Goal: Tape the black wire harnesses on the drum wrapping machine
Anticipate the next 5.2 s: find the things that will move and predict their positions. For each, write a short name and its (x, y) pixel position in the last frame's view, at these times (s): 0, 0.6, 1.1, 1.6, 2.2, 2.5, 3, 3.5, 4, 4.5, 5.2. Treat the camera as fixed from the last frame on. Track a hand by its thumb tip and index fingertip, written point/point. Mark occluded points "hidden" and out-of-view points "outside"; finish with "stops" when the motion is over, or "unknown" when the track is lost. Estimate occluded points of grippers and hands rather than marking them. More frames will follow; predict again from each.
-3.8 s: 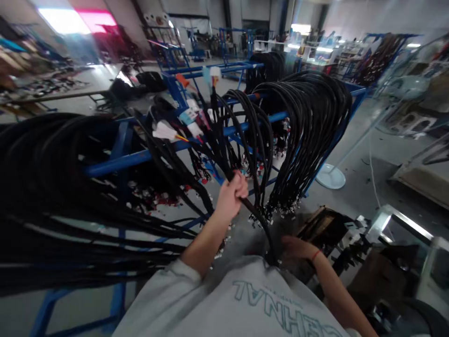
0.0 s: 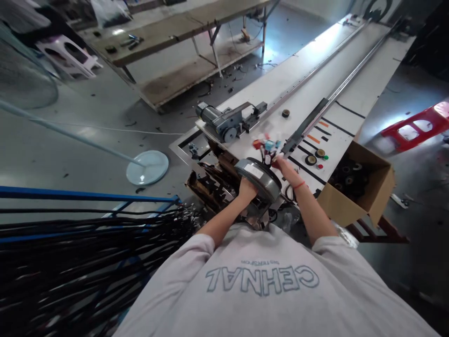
black wire harness with colored connectors: (258, 180) (250, 183) (244, 192) (235, 198) (223, 209) (221, 208) (245, 195) (245, 195) (240, 198) (236, 206) (243, 198)
gray sliding clamp with long lever: (306, 125) (286, 145) stops
left hand: (258, 182)/(262, 180) (251, 181)/(254, 177) (245, 194)/(239, 187) (216, 224)/(215, 230) (174, 246)/(172, 250) (178, 248)/(177, 252) (243, 198)/(239, 197) (243, 197)/(240, 202) (238, 203)/(235, 206) (225, 216)/(226, 224) (236, 202)/(237, 211)
right hand: (276, 151)/(268, 162) (280, 139)/(284, 148) (312, 151)/(310, 146) (319, 165)/(322, 159) (319, 166)/(324, 158) (312, 171)/(315, 163) (302, 181)/(319, 181) (307, 184)/(323, 189) stops

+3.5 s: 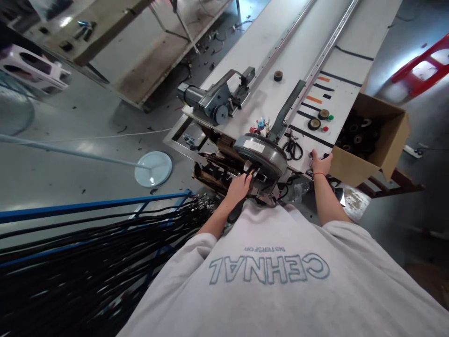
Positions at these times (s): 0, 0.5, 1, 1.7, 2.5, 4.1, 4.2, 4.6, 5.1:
black wire harness with colored connectors: (251, 174) (246, 178) (243, 186) (249, 176) (249, 181) (246, 182) (246, 181) (243, 187) (253, 179)
left hand: (250, 176)/(248, 182) (246, 183)/(244, 186) (237, 197)/(238, 204) (244, 182)/(247, 190) (238, 208)/(238, 214) (201, 241)/(197, 243) (210, 245)/(206, 248) (227, 237)/(222, 239) (228, 217)/(229, 221)

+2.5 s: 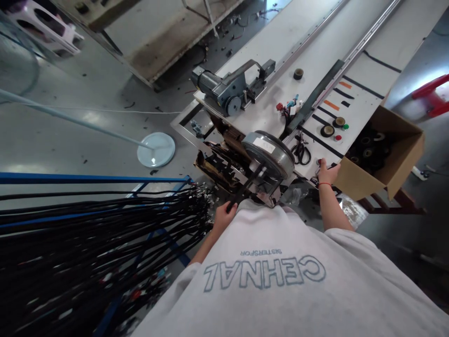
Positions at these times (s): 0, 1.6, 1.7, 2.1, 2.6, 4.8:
black wire harness with colored connectors: (253, 180) (249, 180) (249, 179) (245, 185) (259, 180) (288, 125)
left hand: (236, 204)/(235, 210) (194, 230)/(191, 232) (202, 236)/(198, 238) (221, 231)/(215, 232) (226, 213)/(226, 216) (252, 159)/(246, 156)
right hand: (322, 160)/(337, 162) (326, 158)/(338, 161) (325, 157)/(337, 160) (321, 159)/(337, 161) (319, 160)/(335, 164) (298, 166)/(302, 160)

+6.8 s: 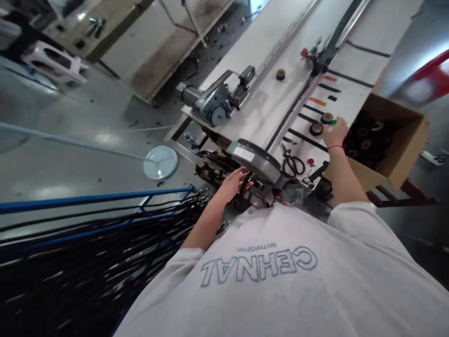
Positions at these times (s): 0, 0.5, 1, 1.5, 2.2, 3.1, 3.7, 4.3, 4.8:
black wire harness with colored connectors: (272, 140) (237, 184) (238, 186) (264, 146) (264, 148) (236, 173) (236, 173) (239, 172) (241, 173)
left hand: (246, 173)/(248, 172) (241, 188)/(241, 198) (238, 186)/(246, 192) (252, 182)/(253, 187) (220, 205)/(224, 222) (238, 180)/(243, 184) (236, 174)/(241, 177) (239, 177)/(245, 179) (241, 178)/(246, 180)

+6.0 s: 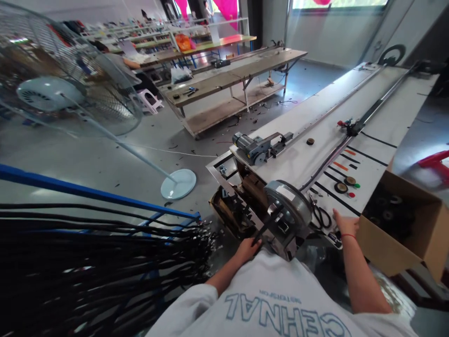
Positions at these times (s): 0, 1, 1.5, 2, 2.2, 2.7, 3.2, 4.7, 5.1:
black wire harness with colored connectors: (272, 219) (271, 216) (275, 220) (272, 219) (270, 218) (265, 226) (299, 186) (303, 182) (302, 184)
left hand: (263, 241)/(257, 250) (263, 237)/(256, 247) (271, 229)/(267, 237) (270, 229)/(268, 236) (267, 236)/(265, 241) (257, 243)/(255, 251) (267, 228)/(266, 236) (264, 228)/(262, 233) (267, 223)/(267, 232)

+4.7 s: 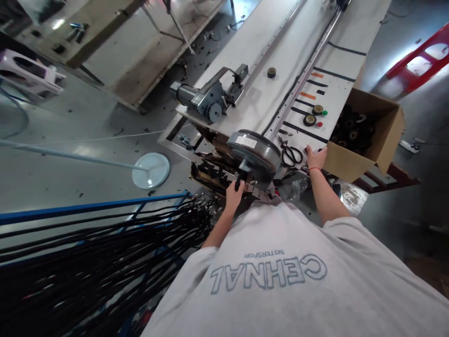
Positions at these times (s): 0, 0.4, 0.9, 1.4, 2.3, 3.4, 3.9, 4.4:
left hand: (243, 182)/(243, 187) (243, 177)/(246, 185) (243, 177)/(244, 184) (235, 198)/(235, 204) (242, 186)/(241, 193) unknown

